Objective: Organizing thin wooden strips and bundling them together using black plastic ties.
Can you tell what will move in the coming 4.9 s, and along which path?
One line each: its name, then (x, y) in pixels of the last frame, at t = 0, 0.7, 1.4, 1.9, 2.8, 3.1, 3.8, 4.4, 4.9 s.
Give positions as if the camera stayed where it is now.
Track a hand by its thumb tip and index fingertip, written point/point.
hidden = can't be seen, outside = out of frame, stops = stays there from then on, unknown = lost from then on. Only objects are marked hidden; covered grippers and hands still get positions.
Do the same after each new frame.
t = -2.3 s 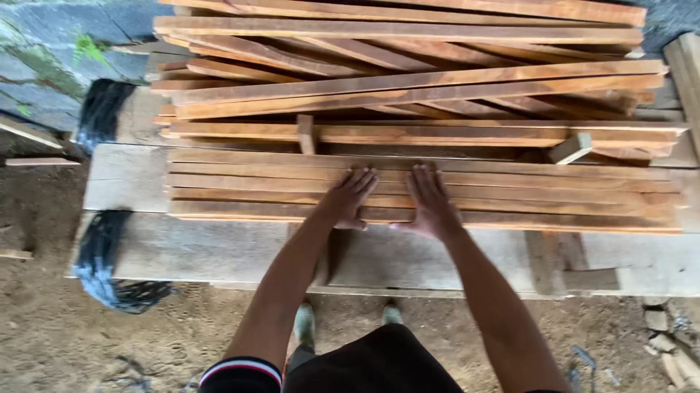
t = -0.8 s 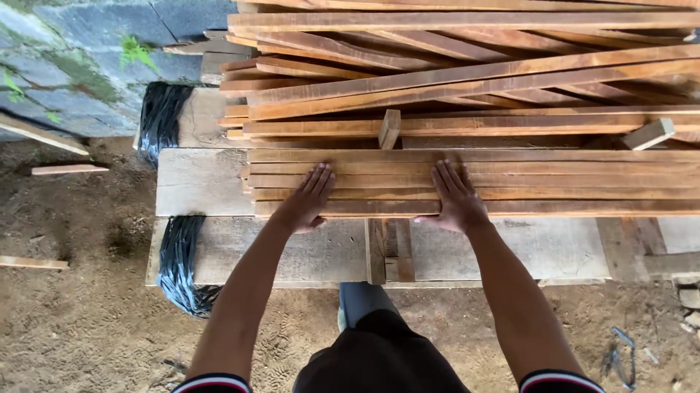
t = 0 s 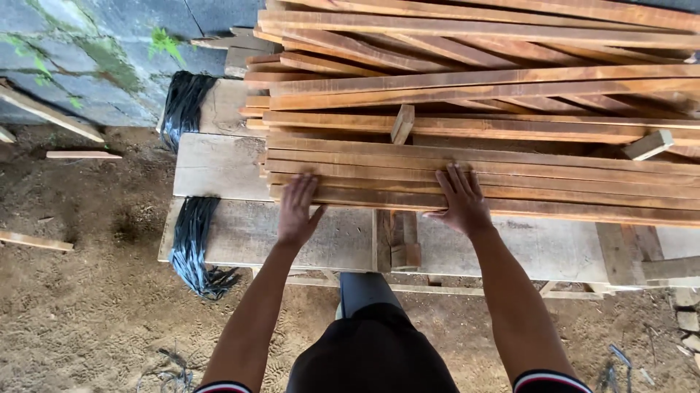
left hand: (328, 204)/(319, 175) (297, 201)/(266, 186) (298, 204)/(271, 182) (265, 199)/(253, 173) (259, 183)/(256, 163) (259, 183)/(257, 164) (266, 182)/(266, 166) (267, 177)/(271, 170) (264, 181)/(268, 174)
right hand: (428, 210)/(434, 170) (443, 214)/(435, 171) (429, 211)/(423, 194) (436, 185)/(433, 173) (428, 179)/(425, 166) (426, 176)/(430, 166) (428, 178)/(431, 168) (427, 180)/(429, 166) (425, 185)/(425, 168)

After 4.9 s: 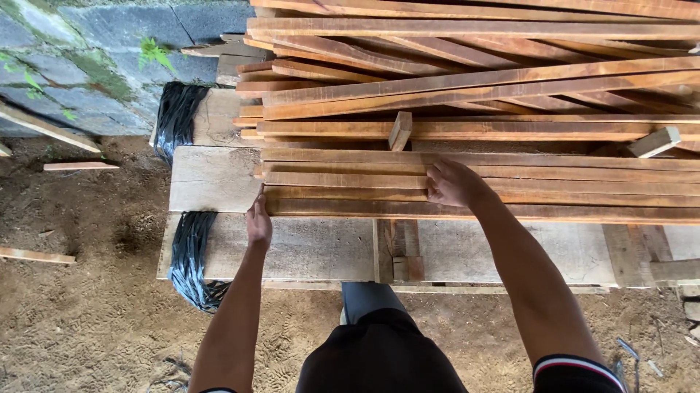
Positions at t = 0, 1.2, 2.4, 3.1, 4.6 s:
left hand: (263, 196)/(266, 188) (260, 184)/(255, 171) (264, 177)/(259, 166) (282, 178)/(272, 168) (277, 163)/(270, 146)
right hand: (427, 193)/(427, 175) (436, 178)/(431, 169) (435, 177)/(431, 163) (442, 178)/(436, 162) (437, 165)/(448, 145)

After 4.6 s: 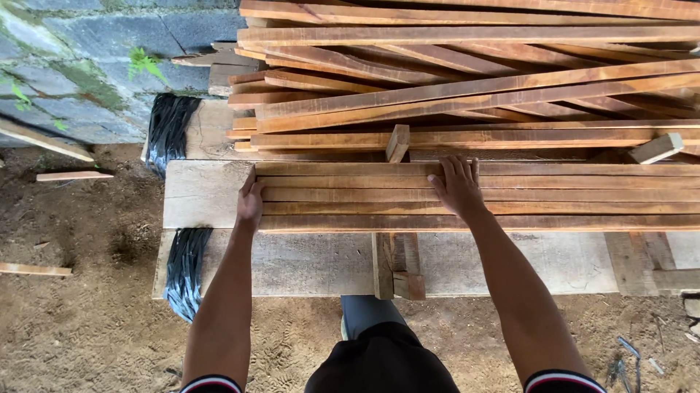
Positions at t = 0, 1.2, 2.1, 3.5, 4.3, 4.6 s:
left hand: (266, 181)/(259, 163) (349, 201)/(336, 170) (410, 230)/(408, 181) (479, 231)/(493, 180) (486, 235)/(495, 185) (485, 235)/(495, 186)
right hand: (430, 178)/(440, 157) (423, 193)/(440, 164) (432, 188)/(443, 168) (540, 231)/(553, 184) (595, 220)/(605, 192) (596, 219)/(606, 192)

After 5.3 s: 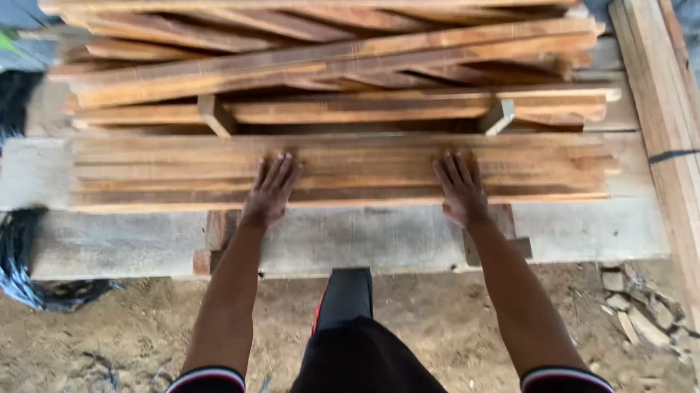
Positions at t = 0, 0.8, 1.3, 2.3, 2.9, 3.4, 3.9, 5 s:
thin wooden strip: (341, 196) (343, 206) (346, 224) (347, 227) (348, 228) (348, 236) (349, 236) (341, 230)
left hand: (279, 198)/(300, 166) (276, 211)/(298, 173) (278, 228)/(297, 193) (335, 240)/(336, 218) (274, 233)/(276, 221) (299, 236)/(279, 229) (293, 231)/(284, 229) (284, 177)/(278, 179)
right hand: (449, 202)/(436, 163) (450, 213)/(438, 171) (453, 229)/(441, 192) (396, 242)/(399, 226) (455, 236)/(456, 227) (435, 229)/(450, 228) (434, 232)/(449, 232) (453, 168)/(448, 179)

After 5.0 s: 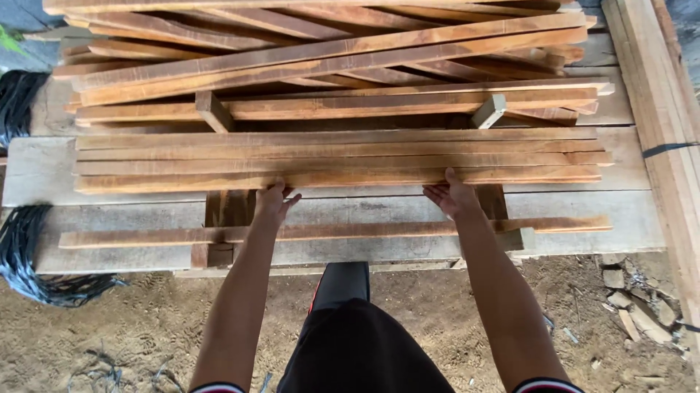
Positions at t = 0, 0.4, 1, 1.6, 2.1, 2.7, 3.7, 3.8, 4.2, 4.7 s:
thin wooden strip: (340, 178) (340, 182) (334, 180) (338, 187) (340, 196) (337, 210) (341, 210) stops
left hand: (280, 178)/(275, 180) (283, 183)/(277, 186) (278, 181)/(275, 168) (282, 183)/(276, 179) (280, 189)/(276, 185) (278, 205)/(277, 204) (309, 233)/(310, 203) (289, 232)/(287, 204) (271, 239)/(267, 210) (277, 195)/(272, 209)
right hand: (449, 167)/(445, 178) (453, 172)/(450, 182) (433, 175)/(432, 166) (428, 182)/(433, 176) (434, 194)/(438, 188) (437, 208)/(439, 204) (407, 238)/(400, 200) (424, 240)/(418, 206) (440, 238)/(434, 207) (411, 200)/(430, 223)

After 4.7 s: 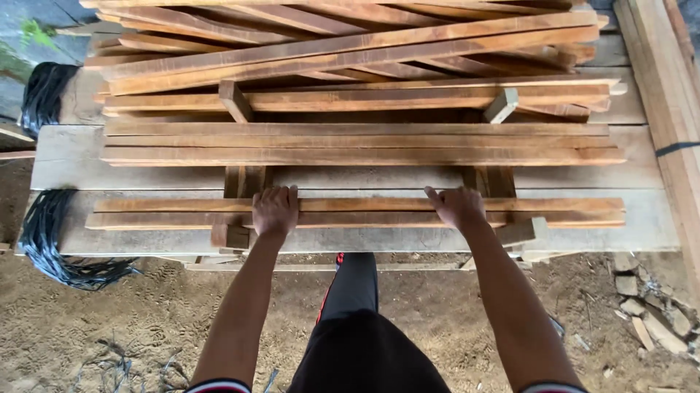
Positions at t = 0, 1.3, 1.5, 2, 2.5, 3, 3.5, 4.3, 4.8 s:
thin wooden strip: (362, 156) (360, 155) (353, 156) (355, 160) (359, 162) (362, 164) (361, 165) (362, 190) (358, 196)
left hand: (295, 187)/(289, 202) (295, 149)/(299, 157) (288, 151)/(292, 165) (287, 155)/(294, 166) (286, 161)/(265, 178) (301, 162)/(289, 164) (302, 162)/(293, 166) (297, 189)/(291, 193) (351, 204)/(334, 191)
right hand: (426, 193)/(444, 217) (461, 151)/(459, 162) (458, 150)/(459, 161) (458, 151)/(460, 163) (471, 161)/(502, 167) (425, 161)/(436, 162) (429, 163)/(439, 162) (431, 189)/(439, 190) (385, 203)/(398, 190)

